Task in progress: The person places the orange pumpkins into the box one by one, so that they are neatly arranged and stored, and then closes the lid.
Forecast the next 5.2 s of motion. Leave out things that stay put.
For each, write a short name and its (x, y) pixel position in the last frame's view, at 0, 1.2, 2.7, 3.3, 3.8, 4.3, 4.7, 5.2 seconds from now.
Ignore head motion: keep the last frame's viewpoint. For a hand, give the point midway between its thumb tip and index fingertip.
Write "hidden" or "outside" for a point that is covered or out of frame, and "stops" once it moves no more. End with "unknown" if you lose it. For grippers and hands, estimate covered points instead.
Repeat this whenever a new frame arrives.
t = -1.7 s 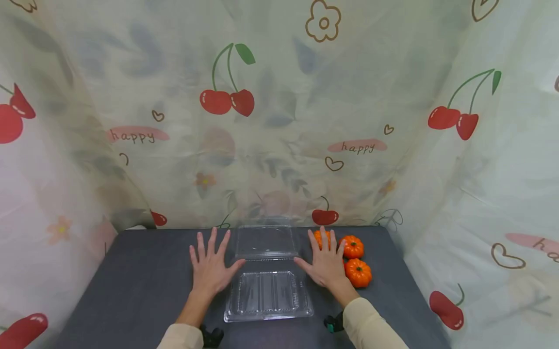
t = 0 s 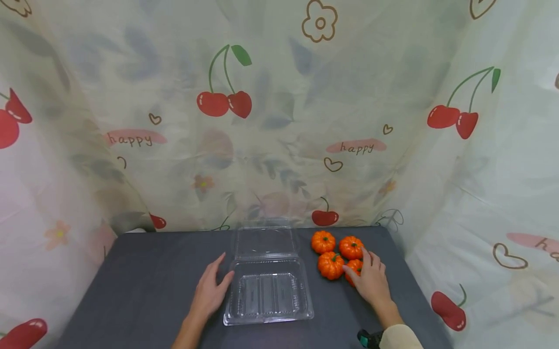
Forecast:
small orange pumpkin: (355, 271) (358, 274) (355, 257) (343, 251) (330, 251) (314, 255) (302, 258) (290, 261)
left hand: (231, 258) (235, 266) (235, 271) stops
right hand: (351, 254) (361, 264) (356, 247) (341, 243) (330, 244) (316, 251) (305, 252) (293, 257)

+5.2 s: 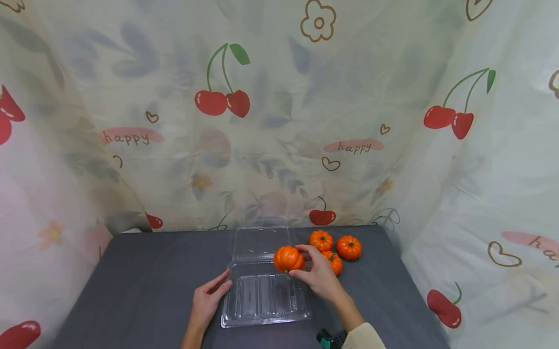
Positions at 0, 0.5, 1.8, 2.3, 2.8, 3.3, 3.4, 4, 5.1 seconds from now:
small orange pumpkin: (288, 260) (274, 270) (248, 298) (245, 300) (245, 299) (245, 297) (245, 298) (245, 301) (244, 306)
right hand: (292, 257) (277, 264) (251, 292) stops

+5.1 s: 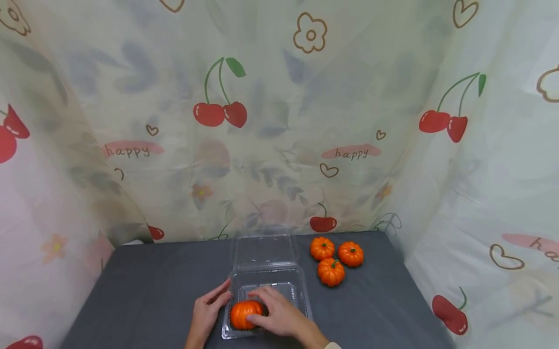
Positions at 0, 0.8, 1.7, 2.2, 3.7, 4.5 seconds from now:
right hand: (249, 300) (264, 280) (296, 263) (312, 262) (328, 263) (324, 252)

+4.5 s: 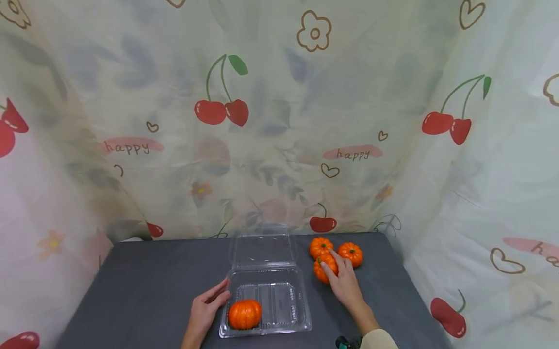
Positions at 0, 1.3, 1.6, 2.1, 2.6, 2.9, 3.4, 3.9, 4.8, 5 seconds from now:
small orange pumpkin: (326, 268) (296, 262) (288, 262) (278, 263) (266, 269) (261, 273) (255, 278) (250, 284) stops
right hand: (324, 253) (296, 252) (289, 255) (279, 258) (268, 266) (264, 269) (258, 274) (254, 277) stops

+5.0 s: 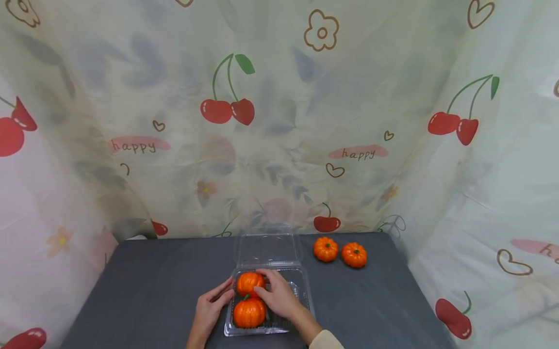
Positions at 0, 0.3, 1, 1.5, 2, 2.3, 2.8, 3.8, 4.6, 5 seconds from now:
right hand: (256, 275) (259, 273) (267, 270) (276, 268) (282, 264) (290, 258) (301, 250) (314, 243) stops

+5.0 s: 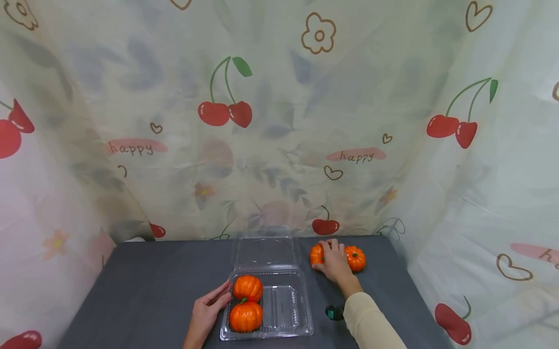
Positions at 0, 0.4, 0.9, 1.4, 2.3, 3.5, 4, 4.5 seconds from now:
small orange pumpkin: (321, 255) (319, 257) (321, 261) (320, 258) (312, 256) (291, 282) (285, 297) (283, 306)
right hand: (315, 250) (312, 252) (317, 250) (317, 246) (311, 247) (289, 275) (283, 288) (280, 299)

